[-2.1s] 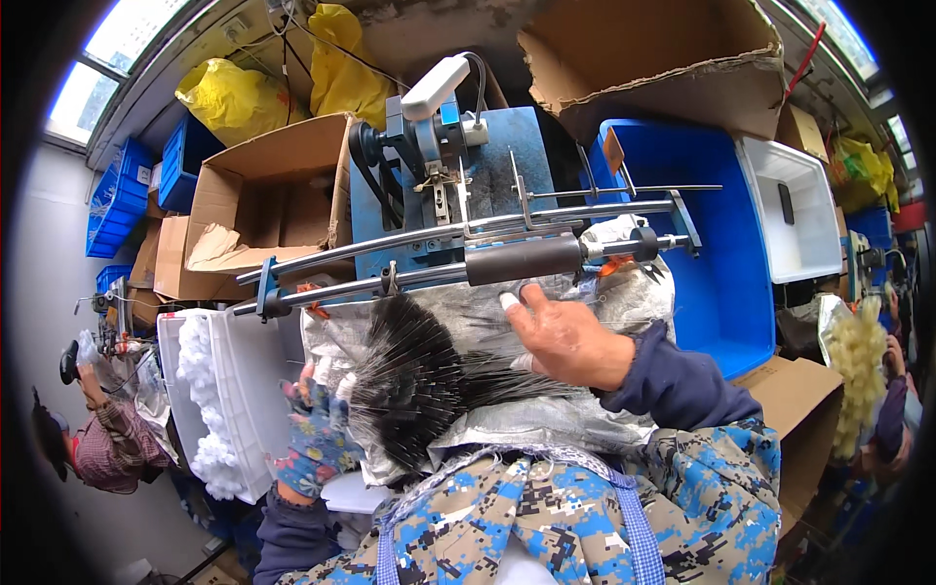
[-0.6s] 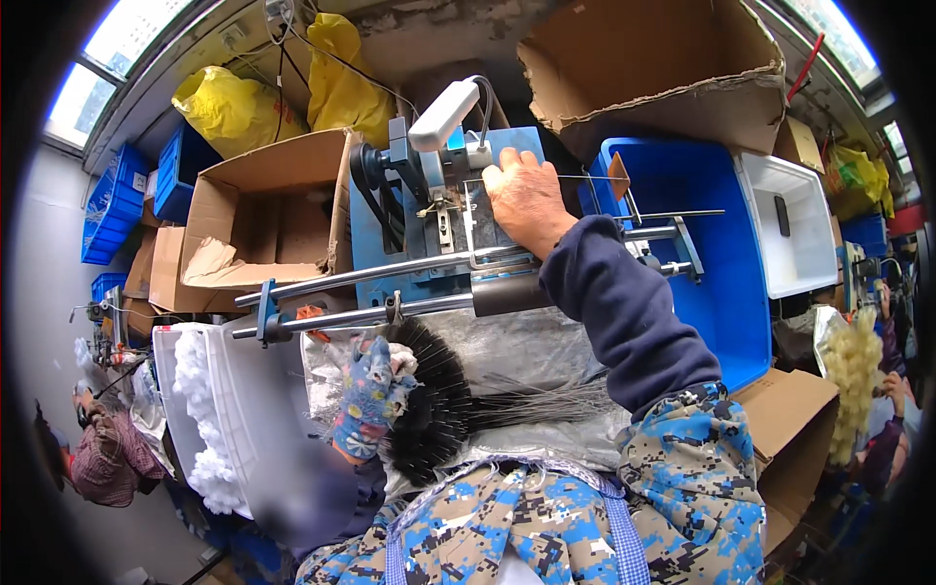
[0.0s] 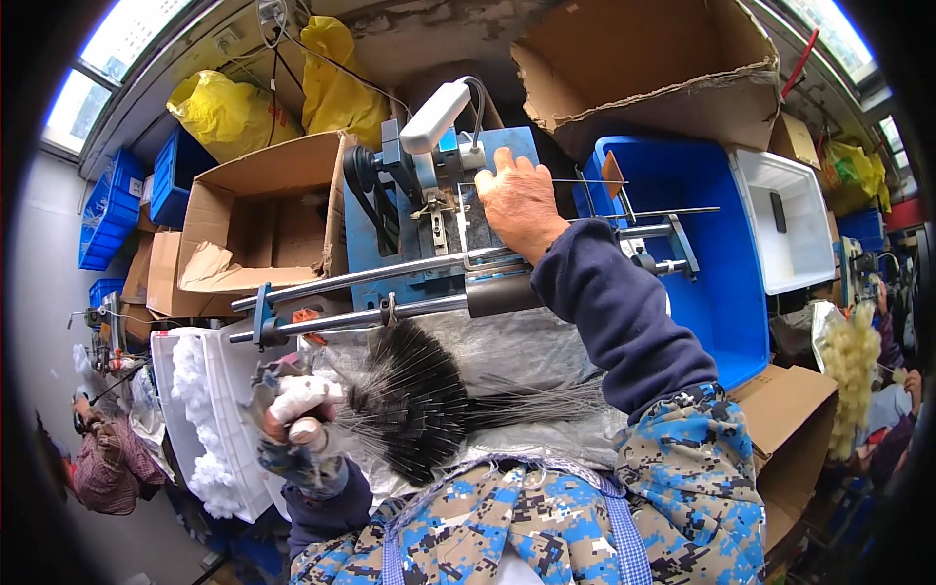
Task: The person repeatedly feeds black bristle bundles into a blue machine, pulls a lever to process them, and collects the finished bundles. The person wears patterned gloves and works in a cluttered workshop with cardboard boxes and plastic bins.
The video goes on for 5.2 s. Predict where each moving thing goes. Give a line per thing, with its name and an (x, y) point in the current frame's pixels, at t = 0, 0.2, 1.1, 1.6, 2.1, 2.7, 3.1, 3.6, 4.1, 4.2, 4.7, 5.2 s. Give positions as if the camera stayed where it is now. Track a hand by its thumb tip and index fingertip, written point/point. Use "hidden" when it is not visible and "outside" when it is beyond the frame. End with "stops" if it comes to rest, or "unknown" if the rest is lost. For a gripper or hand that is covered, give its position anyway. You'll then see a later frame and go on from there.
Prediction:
sliding metal carriage with dark cylindrical handle: (512, 292) (512, 292) (519, 291) (449, 305) (524, 288) (524, 288) (524, 288) (524, 288) (518, 293) (522, 292) (457, 303) (518, 292)
thin wire brush with black bristles: (541, 181) (538, 180) (532, 174) (479, 179) (535, 173) (449, 327) hidden hidden hidden hidden hidden hidden
thin wire brush with black bristles: hidden hidden (405, 432) (423, 411) (458, 387) (416, 380) (541, 173) (535, 171) (527, 174) (531, 172) (485, 178) (530, 177)
thin wire brush with black bristles: hidden hidden hidden (399, 439) (417, 431) (396, 426) (384, 423) (393, 418) (404, 422) (406, 419) (405, 423) (399, 414)
left hand: (307, 430)/(318, 389) (244, 425)/(273, 373) (311, 366)/(306, 326) (335, 348)/(338, 316) (377, 344)/(384, 325) (331, 361)/(324, 329) (282, 354)/(273, 319) (319, 354)/(309, 318) (327, 350)/(322, 319) (332, 351)/(326, 320) (317, 354)/(312, 321) (295, 359)/(286, 321)
right hand: (493, 196)/(490, 189) (489, 195)/(487, 188) (496, 227)/(516, 182) (441, 237)/(459, 188) (549, 188)/(542, 183) (494, 305)/(484, 298) (484, 192)/(483, 187) (476, 191)/(470, 185) (500, 232)/(516, 184) (498, 230)/(515, 184) (446, 238)/(465, 197) (548, 193)/(545, 191)

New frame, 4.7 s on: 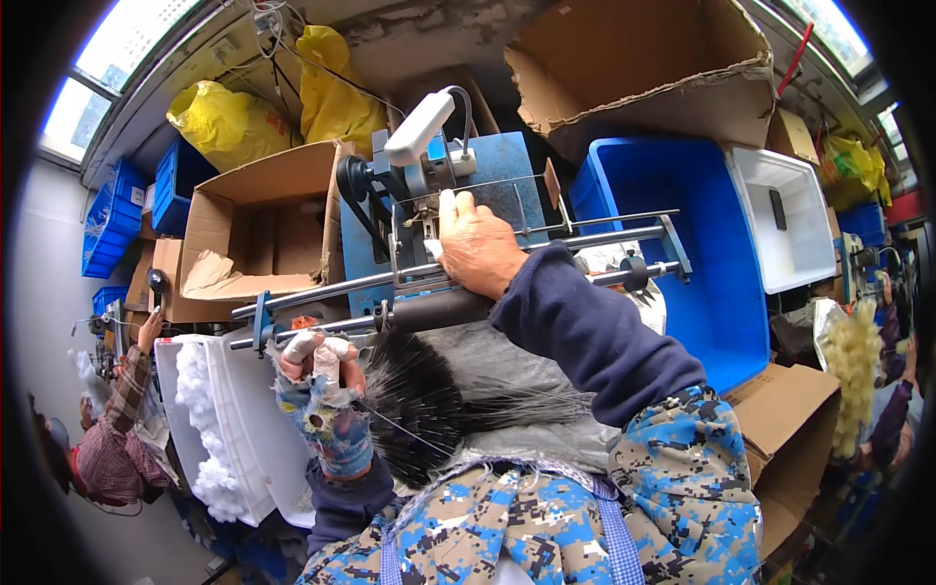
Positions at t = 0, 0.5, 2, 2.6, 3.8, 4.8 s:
sliding metal carriage with dark cylindrical handle: (446, 310) (507, 298) stops
thin wire brush with black bristles: (474, 186) (518, 183) hidden hidden hidden hidden
thin wire brush with black bristles: (398, 427) (391, 419) (528, 181) (513, 180) (514, 199) hidden
left hand: (312, 362)/(306, 330) (291, 367)/(281, 331) (390, 376)/(383, 356) (392, 386)/(397, 362) (328, 371)/(320, 356) (363, 388)/(352, 355)
right hand: (438, 246)/(455, 205) (537, 198)/(534, 197) (474, 199)/(469, 195) (489, 238)/(502, 192) (556, 216)/(550, 218) (474, 197)/(471, 193)

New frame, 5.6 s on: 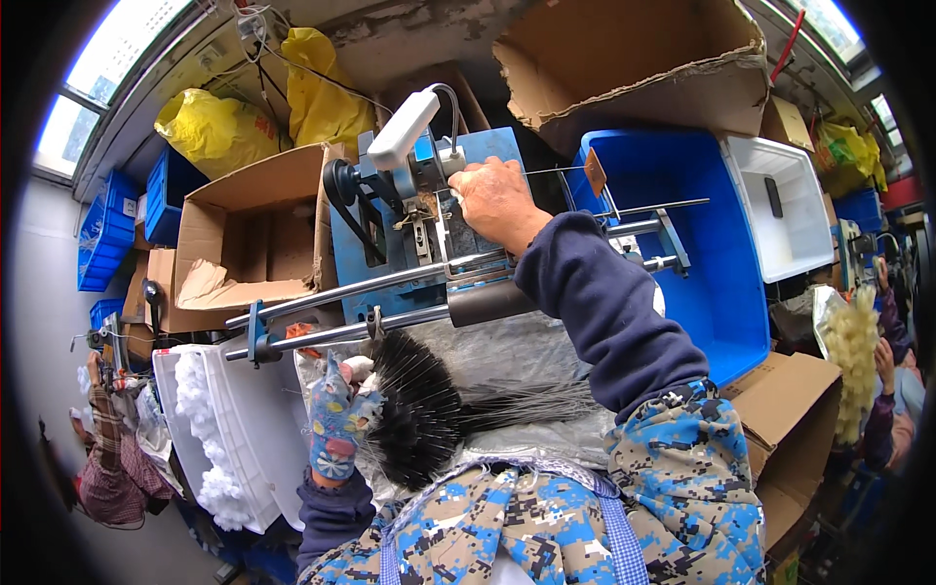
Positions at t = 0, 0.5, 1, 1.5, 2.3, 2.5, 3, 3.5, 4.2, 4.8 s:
sliding metal carriage with dark cylindrical handle: (500, 301) (496, 303) (440, 313) (498, 300) stops
thin wire brush with black bristles: (518, 174) (506, 177) (452, 191) (514, 177) hidden hidden hidden hidden hidden hidden
thin wire brush with black bristles: hidden hidden hidden hidden hidden (511, 395) (455, 360) (526, 176) (518, 176) (515, 176)
left hand: (361, 372)/(365, 364) (372, 379)/(363, 364) (302, 412)/(289, 400) (325, 459)/(320, 453) (353, 409)/(340, 407) (361, 401)/(360, 402) (408, 431)/(395, 396) (385, 398)/(381, 368) (332, 387)/(271, 341) (342, 386)/(295, 343)
right hand: (463, 196)/(458, 190) (476, 238)/(491, 195) (439, 245)/(448, 199) (555, 182)/(543, 172) (549, 388)/(525, 373) (530, 394)/(507, 375) (493, 329)/(479, 328) (468, 195)/(469, 191) (467, 200)/(464, 195) (478, 207)/(483, 181)

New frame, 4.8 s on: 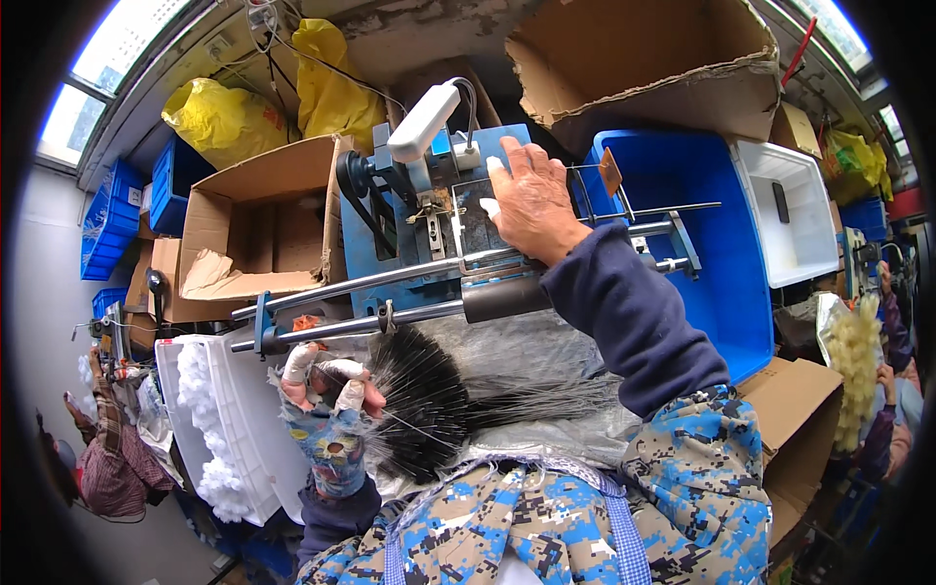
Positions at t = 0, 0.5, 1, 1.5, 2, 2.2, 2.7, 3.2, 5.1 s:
sliding metal carriage with dark cylindrical handle: (513, 297) (487, 304) (516, 296) stops
thin wire brush with black bristles: (528, 173) (501, 176) (523, 172) (520, 308) hidden hidden hidden hidden hidden
thin wire brush with black bristles: (402, 421) (416, 418) (404, 419) (357, 402) (547, 192) (541, 177) (536, 173) (532, 170) hidden
left hand: (351, 382)/(304, 337) (363, 373)/(324, 328) (335, 371)/(311, 333) (285, 369)/(268, 344) (396, 385)/(402, 350) (399, 386)/(408, 351) (393, 386)/(403, 342) (394, 385)/(390, 352) (329, 390)/(308, 371)
right hand: (490, 203)/(496, 176) (464, 236)/(482, 185) (502, 232)/(512, 199) (562, 329)/(551, 300) (487, 207)/(485, 203) (477, 194)/(478, 189) (478, 193)/(477, 190) (476, 192)/(468, 187) (506, 384)/(487, 340)

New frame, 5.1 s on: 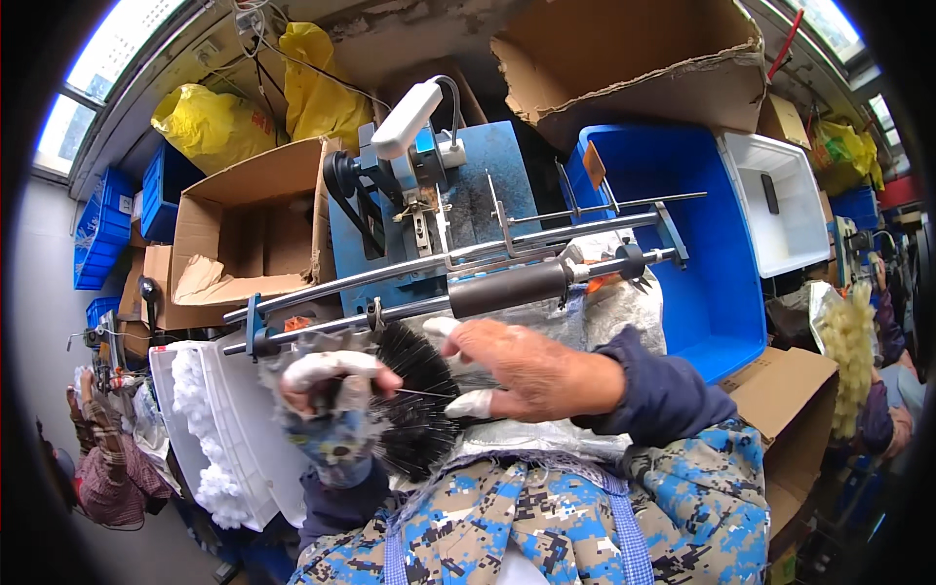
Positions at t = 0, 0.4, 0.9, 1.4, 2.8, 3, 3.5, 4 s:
thin wire brush with black bristles: (420, 392) (535, 170) (525, 170) (521, 166) (508, 168) (516, 170) (413, 361) hidden
thin wire brush with black bristles: hidden hidden hidden (397, 410) (408, 408) (413, 404) (419, 385) hidden
left hand: (321, 384)/(300, 364) (401, 373)/(402, 334) (334, 380)/(284, 349) (339, 383)/(284, 343) (347, 367)/(303, 329) (341, 374)/(296, 341) (402, 385)/(368, 353) (375, 406)/(364, 378)
right hand: (499, 375)/(480, 331) (471, 194)/(468, 189) (467, 192)/(466, 186) (466, 188)/(461, 185) (523, 191)/(527, 164) (537, 184)/(531, 180) (452, 377)/(430, 353) (501, 356)/(482, 330)

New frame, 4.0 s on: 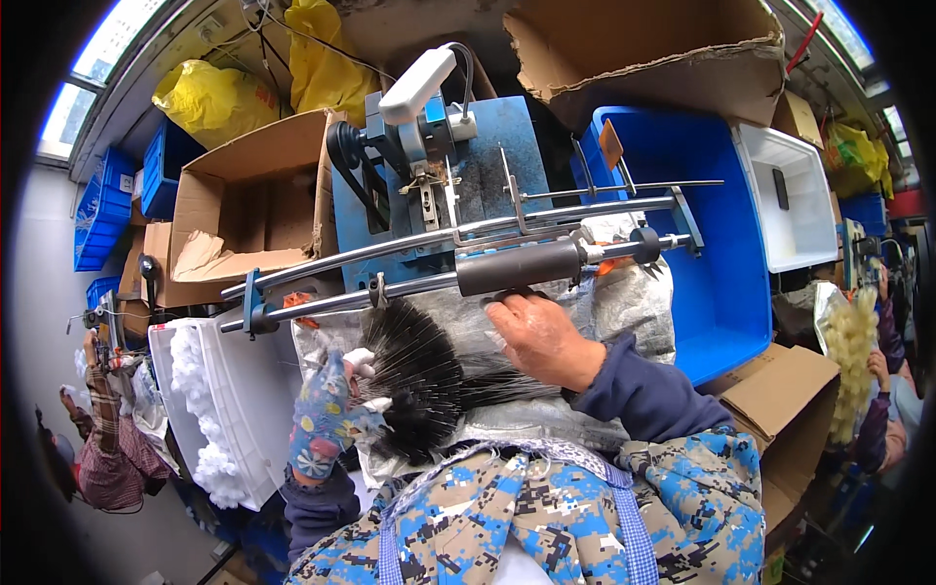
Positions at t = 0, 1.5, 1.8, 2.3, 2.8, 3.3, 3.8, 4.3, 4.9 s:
sliding metal carriage with dark cylindrical handle: (518, 268) (518, 268) (518, 268) (514, 270) (437, 282) (516, 267) stops
thin wire brush with black bristles: hidden (535, 145) (530, 142) (521, 144) (468, 151) (522, 144) hidden hidden hidden
thin wire brush with black bristles: hidden hidden hidden (391, 404) (414, 402) (413, 392) (424, 384) (549, 139) (542, 144)
left hand: (375, 387)/(364, 357) (372, 354)/(355, 316) (356, 361)/(287, 322) (300, 386)/(243, 338) (343, 368)/(305, 326) (335, 352)/(312, 312) (362, 368)/(340, 336) (464, 339)/(466, 329) (405, 343)/(389, 300)
right hand: (507, 337)/(488, 310) (473, 168)/(471, 162) (467, 163)/(463, 159) (499, 202)/(511, 156) (427, 213)/(447, 161) (541, 149)/(538, 133) (483, 377)/(458, 316) (484, 164)/(480, 160) (482, 166)/(480, 159)

